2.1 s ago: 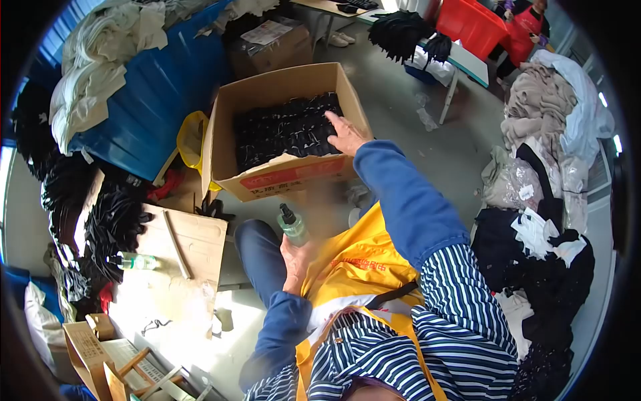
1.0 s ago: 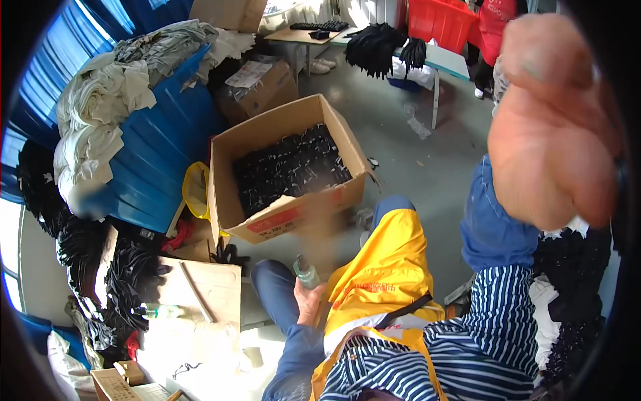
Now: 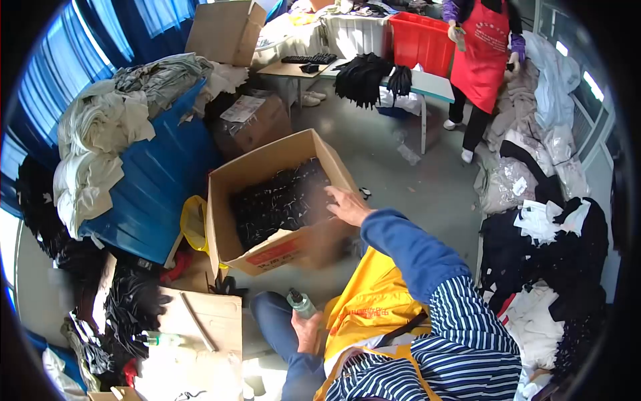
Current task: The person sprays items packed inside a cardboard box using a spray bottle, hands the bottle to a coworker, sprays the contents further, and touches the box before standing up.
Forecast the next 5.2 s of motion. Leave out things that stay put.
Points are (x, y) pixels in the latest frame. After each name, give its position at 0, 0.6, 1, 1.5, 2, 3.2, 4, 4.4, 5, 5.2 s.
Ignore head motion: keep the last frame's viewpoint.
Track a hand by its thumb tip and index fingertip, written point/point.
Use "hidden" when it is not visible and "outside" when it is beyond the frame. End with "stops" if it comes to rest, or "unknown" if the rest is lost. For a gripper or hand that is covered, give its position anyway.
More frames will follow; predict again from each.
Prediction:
right hand: (327, 211)/(322, 193) (370, 213)/(368, 208) (368, 216)/(366, 212) (367, 218)/(366, 212) (366, 215)/(365, 206) (367, 219)/(368, 212) stops

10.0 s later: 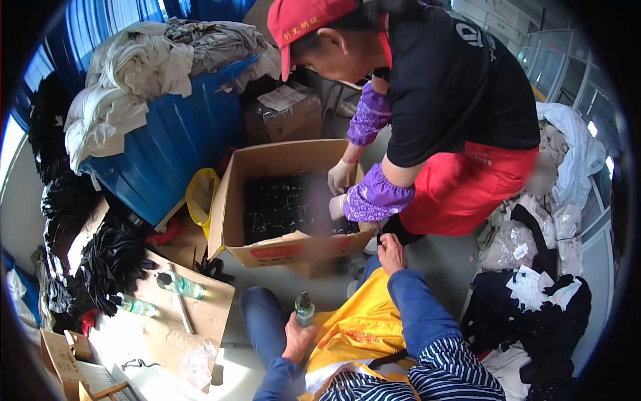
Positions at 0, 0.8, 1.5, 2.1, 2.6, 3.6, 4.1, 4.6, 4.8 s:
left hand: (316, 324)/(305, 314) (313, 324)/(296, 304) (314, 324)/(299, 306) stops

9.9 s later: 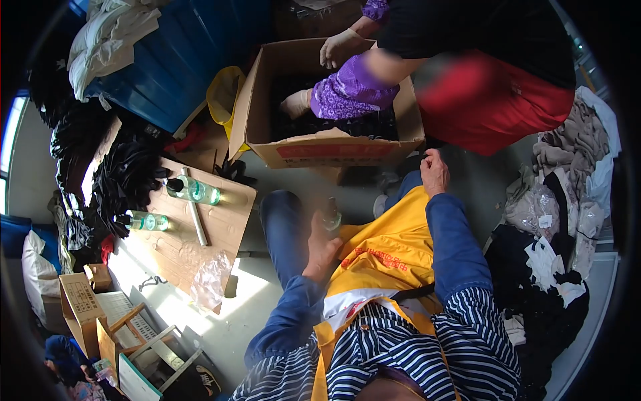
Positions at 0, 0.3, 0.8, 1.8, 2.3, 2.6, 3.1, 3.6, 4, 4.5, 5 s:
green spray bottle with black nozzle: (332, 218) (331, 221) (330, 221) (329, 221) (329, 221) (329, 222) (328, 222) (329, 221) (328, 222) (327, 220) (338, 193)
left hand: (340, 237)/(323, 213) (341, 239)/(326, 212) (339, 238)/(326, 213) (341, 237)/(329, 219) (341, 237)/(329, 219) (341, 239)/(328, 217) (341, 237)/(326, 214) (341, 240)/(327, 214) (339, 238)/(325, 214) (336, 238)/(322, 213) (360, 214)/(342, 186)

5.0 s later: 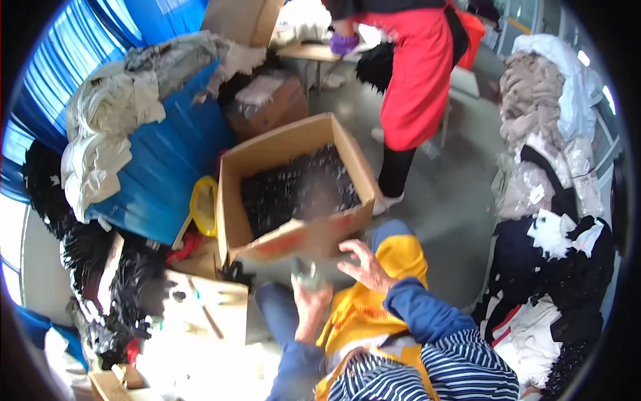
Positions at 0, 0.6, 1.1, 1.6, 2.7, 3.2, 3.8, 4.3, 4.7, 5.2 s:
green spray bottle with black nozzle: (307, 275) (336, 255) (323, 252) (289, 269) (262, 268) (226, 211) (242, 214) (250, 209) (253, 219) (257, 217)
left hand: (330, 286)/(309, 267) (345, 277)/(309, 243) (348, 267)/(288, 221) (311, 263)/(252, 240) (268, 255)/(231, 234) (232, 195)/(208, 175) (249, 199)/(230, 179) (256, 197)/(245, 175) (254, 203)/(238, 185) (259, 202)/(245, 183)
right hand: (341, 264)/(344, 243) (328, 275)/(333, 247) (319, 267)/(327, 244) (295, 291)/(290, 263) (321, 248)/(319, 233) (331, 238)/(332, 233) (328, 246)/(329, 241) (297, 282)/(294, 276) (292, 278)/(289, 272) (286, 276)/(284, 270)

